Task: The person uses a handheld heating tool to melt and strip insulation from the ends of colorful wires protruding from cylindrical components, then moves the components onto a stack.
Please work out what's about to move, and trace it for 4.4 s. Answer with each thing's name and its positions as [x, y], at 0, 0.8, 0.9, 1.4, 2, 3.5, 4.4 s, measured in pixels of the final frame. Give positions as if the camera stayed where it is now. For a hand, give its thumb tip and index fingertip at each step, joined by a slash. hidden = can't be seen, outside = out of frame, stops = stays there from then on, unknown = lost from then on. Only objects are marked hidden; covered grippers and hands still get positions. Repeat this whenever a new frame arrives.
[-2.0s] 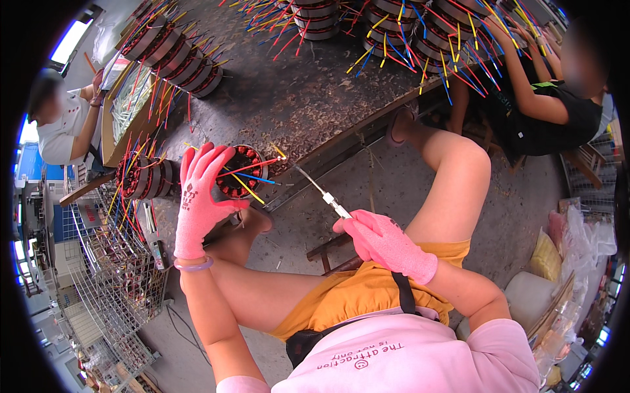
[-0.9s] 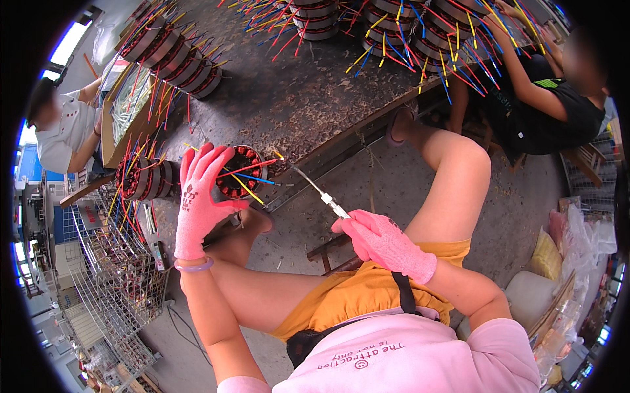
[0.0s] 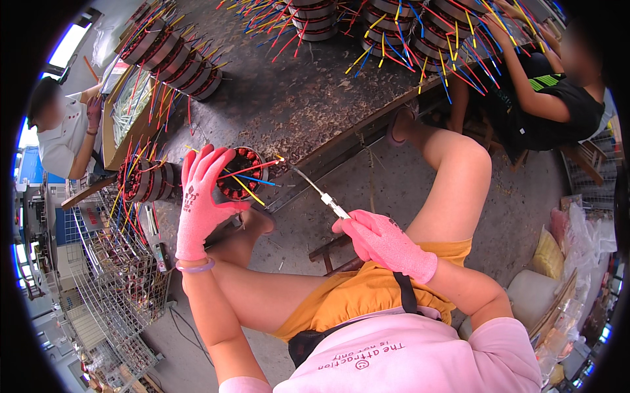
handheld gas torch: [335, 206] [373, 196] [373, 190] [380, 176] [395, 171] hidden hidden
round stator with colored wires: hidden [203, 176] [136, 159] [133, 41] [138, 37] [149, 32] [152, 12]
stack of wired stators: [174, 59] [174, 59] [174, 59] [174, 59] [174, 59] [188, 64] [178, 35]
right hand: [347, 224]/[341, 235] [381, 211]/[367, 220] [386, 204]/[369, 214] [394, 191]/[374, 201] [412, 188]/[386, 199] unknown

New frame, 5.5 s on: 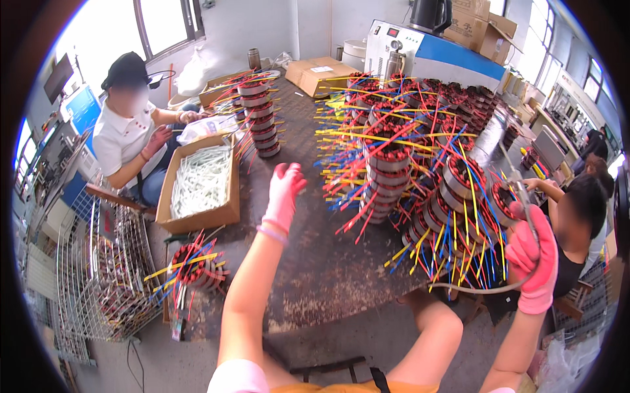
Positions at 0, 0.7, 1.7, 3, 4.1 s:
handheld gas torch: [526, 201] [398, 340] [352, 356] [343, 360] [340, 359]
round stator with colored wires: [193, 263] [195, 259] [276, 300] stops
left hand: [297, 167]/[293, 163] [204, 270]/[180, 230] [300, 312]/[272, 271] [277, 319]/[269, 275] [276, 319]/[269, 275]
right hand: [537, 211]/[512, 207] [416, 354]/[388, 356] [355, 367]/[348, 369] [348, 372]/[339, 375] [348, 372]/[338, 374]

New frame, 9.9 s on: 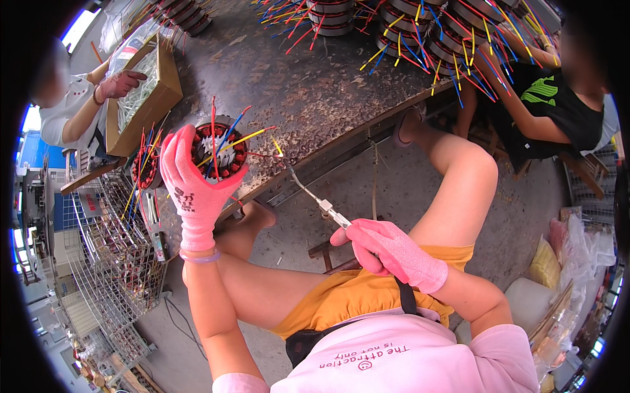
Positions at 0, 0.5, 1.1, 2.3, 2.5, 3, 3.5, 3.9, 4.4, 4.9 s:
handheld gas torch: [334, 214] [333, 214] [349, 207] [334, 208] stops
round stator with colored wires: [217, 150] [222, 157] [227, 164] [236, 170] stops
right hand: [351, 226]/[337, 245] [349, 227]/[335, 246] [363, 221]/[351, 237] [347, 228]/[340, 238] stops

